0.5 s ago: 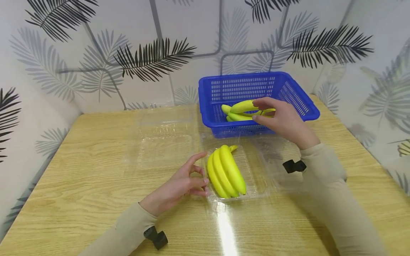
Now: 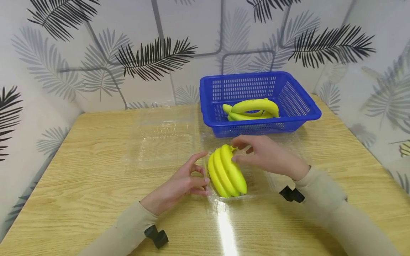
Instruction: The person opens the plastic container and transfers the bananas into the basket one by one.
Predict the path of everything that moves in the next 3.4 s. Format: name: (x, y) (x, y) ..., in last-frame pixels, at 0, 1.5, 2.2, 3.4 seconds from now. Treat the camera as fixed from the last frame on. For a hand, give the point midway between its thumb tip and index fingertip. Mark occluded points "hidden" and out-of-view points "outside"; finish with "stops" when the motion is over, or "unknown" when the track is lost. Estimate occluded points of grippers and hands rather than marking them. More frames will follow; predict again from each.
bunch of yellow bananas: (227, 171) (235, 159) (244, 104) (241, 115)
right hand: (230, 150) (238, 147) (248, 101) (242, 114)

